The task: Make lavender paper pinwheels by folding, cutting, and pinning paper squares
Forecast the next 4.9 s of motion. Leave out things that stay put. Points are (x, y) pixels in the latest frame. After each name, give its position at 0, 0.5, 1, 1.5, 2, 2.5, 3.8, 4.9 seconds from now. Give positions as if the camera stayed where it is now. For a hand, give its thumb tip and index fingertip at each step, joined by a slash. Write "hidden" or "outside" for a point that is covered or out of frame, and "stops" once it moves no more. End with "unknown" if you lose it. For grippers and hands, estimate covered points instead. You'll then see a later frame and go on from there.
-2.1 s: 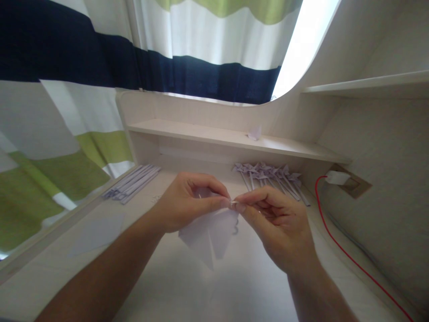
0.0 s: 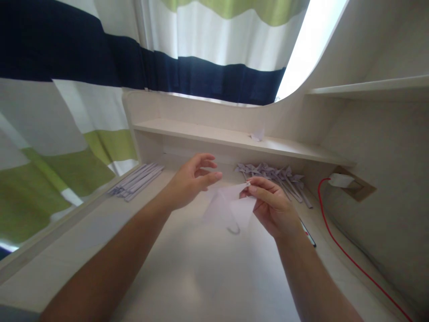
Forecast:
lavender paper pinwheel with pin: (229, 206) (234, 197) (232, 212) (228, 215) (218, 222) (210, 224) (211, 222) (211, 210)
left hand: (222, 173)/(215, 160) (230, 184)/(229, 183) (232, 188)/(237, 196) (234, 193)/(237, 198) (229, 198)/(231, 209) (228, 207)/(226, 219) (224, 204)/(225, 210) (220, 200)/(221, 203)
right hand: (250, 188)/(249, 181) (254, 185)/(257, 180) (244, 195)/(242, 190) (245, 195)/(241, 193) (242, 203)/(235, 203) (234, 212)/(234, 209) (237, 208)/(232, 207) (232, 206)/(231, 205)

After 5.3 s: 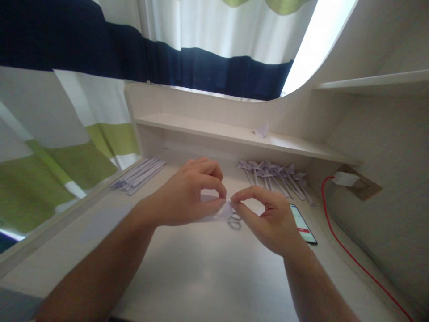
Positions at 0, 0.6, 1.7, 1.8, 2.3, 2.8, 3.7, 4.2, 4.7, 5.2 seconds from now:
lavender paper pinwheel with pin: (217, 206) (220, 203) (220, 189) (222, 183) (221, 182) (222, 184) (231, 184) (230, 184) (229, 184) (226, 186)
left hand: (222, 198)/(224, 201) (221, 199)/(225, 202) (227, 194)/(224, 191) (224, 184)/(226, 177) (212, 173)/(218, 165) (216, 172)/(226, 174) (230, 184)/(235, 187) (228, 185)/(235, 186) (231, 186)/(233, 189) (231, 189)/(232, 191)
right hand: (238, 204)/(233, 205) (236, 205)/(231, 208) (235, 199)/(229, 196) (236, 196)/(231, 194) (239, 198)/(232, 194) (243, 195)/(237, 191) (247, 192)/(240, 186) (247, 192)/(241, 188) (246, 192)/(241, 187) (245, 195)/(238, 191)

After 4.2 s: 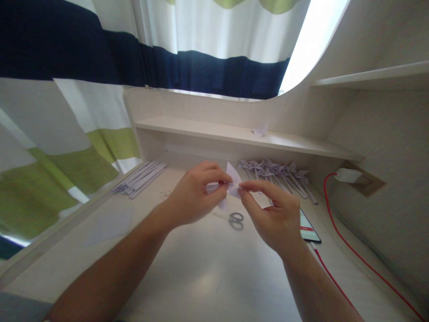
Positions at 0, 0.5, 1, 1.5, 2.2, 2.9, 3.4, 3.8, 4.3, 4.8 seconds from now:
lavender paper pinwheel with pin: (229, 184) (228, 185) (225, 187) (224, 190) (220, 203) (221, 196) (219, 192) (221, 193) (224, 190) (224, 189)
left hand: (226, 185)/(234, 187) (230, 187)/(232, 189) (230, 189)/(231, 191) (228, 194)/(228, 198) (229, 196)/(230, 202) (226, 191)/(226, 190) (226, 192)/(230, 194) (227, 193)/(231, 196) (228, 190)/(230, 193) (229, 188)/(226, 190)
right hand: (246, 192)/(240, 188) (245, 192)/(240, 187) (244, 195)/(237, 191) (241, 199)/(233, 200) (236, 201)/(233, 201) (234, 202)/(236, 199) (234, 196)/(234, 195) (236, 196)/(235, 196) (236, 198)/(231, 193) (236, 198)/(234, 195)

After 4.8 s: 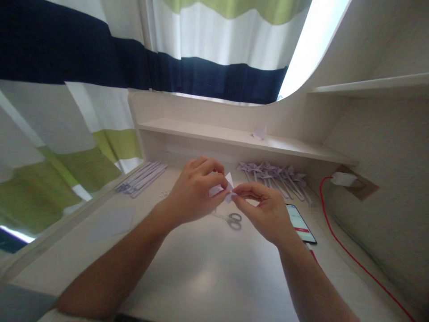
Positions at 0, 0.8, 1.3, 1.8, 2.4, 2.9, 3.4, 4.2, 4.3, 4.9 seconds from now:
lavender paper pinwheel with pin: (224, 188) (224, 184) (225, 179) (228, 174) (230, 182) (234, 185) (232, 183) (231, 187) stops
left hand: (228, 187)/(226, 188) (229, 185)/(225, 179) (228, 181)/(231, 165) (218, 171)/(222, 162) (224, 177)/(230, 176) (229, 180)/(238, 180) (229, 181)/(234, 184) (231, 186)/(237, 185) (230, 184)/(235, 185) (230, 185)/(232, 187)
right hand: (235, 196)/(233, 194) (236, 196)/(232, 190) (237, 193)/(235, 188) (241, 188)/(240, 183) (238, 191)/(237, 186) stops

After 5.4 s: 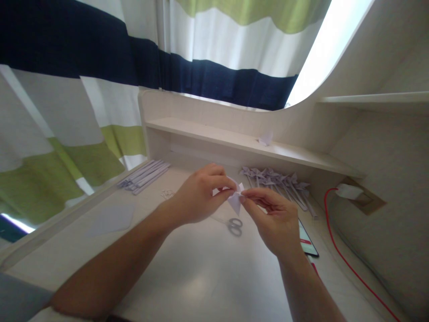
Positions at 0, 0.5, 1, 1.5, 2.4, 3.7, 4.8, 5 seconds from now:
lavender paper pinwheel with pin: (235, 194) (236, 195) (236, 195) (230, 208) (226, 211) (229, 208) (231, 201) (232, 197)
left hand: (233, 189)/(237, 192) (233, 191)/(238, 194) (234, 193)/(237, 195) (231, 200)/(234, 205) (228, 201)/(231, 208) (227, 197)/(229, 200) (237, 187)/(237, 190) (239, 207)/(242, 184)
right hand: (243, 199)/(242, 196) (244, 199)/(242, 196) (244, 200)/(242, 198) (243, 205)/(236, 206) (238, 208)/(230, 209) (235, 204)/(237, 201) (237, 197)/(241, 196) (240, 194)/(243, 195)

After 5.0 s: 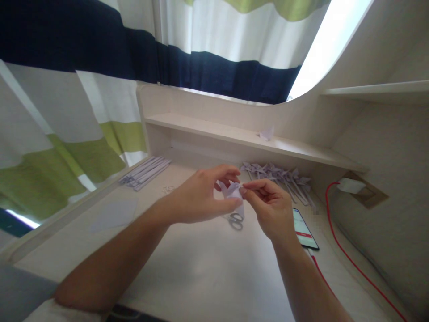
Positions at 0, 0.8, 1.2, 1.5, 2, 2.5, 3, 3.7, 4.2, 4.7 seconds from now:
lavender paper pinwheel with pin: (233, 191) (235, 184) (236, 186) (236, 187) (237, 190) (236, 190) (237, 190) (239, 187) (243, 183) (252, 176)
left hand: (240, 201)/(243, 178) (227, 186)/(245, 174) (233, 183)/(243, 183) (238, 184)/(245, 187) (236, 187)/(244, 188) (236, 186)/(242, 188) (235, 187)/(242, 190) (238, 187)/(241, 187) (244, 195)/(249, 178) (241, 180)/(242, 174)
right hand: (241, 189)/(244, 189) (242, 190)/(245, 187) (242, 191)/(246, 188) (243, 191)/(248, 189) (244, 191)/(246, 188) (245, 192)/(247, 190) (245, 193)/(244, 192) (242, 192)/(244, 190) (249, 187)/(253, 188) (261, 180)/(264, 182)

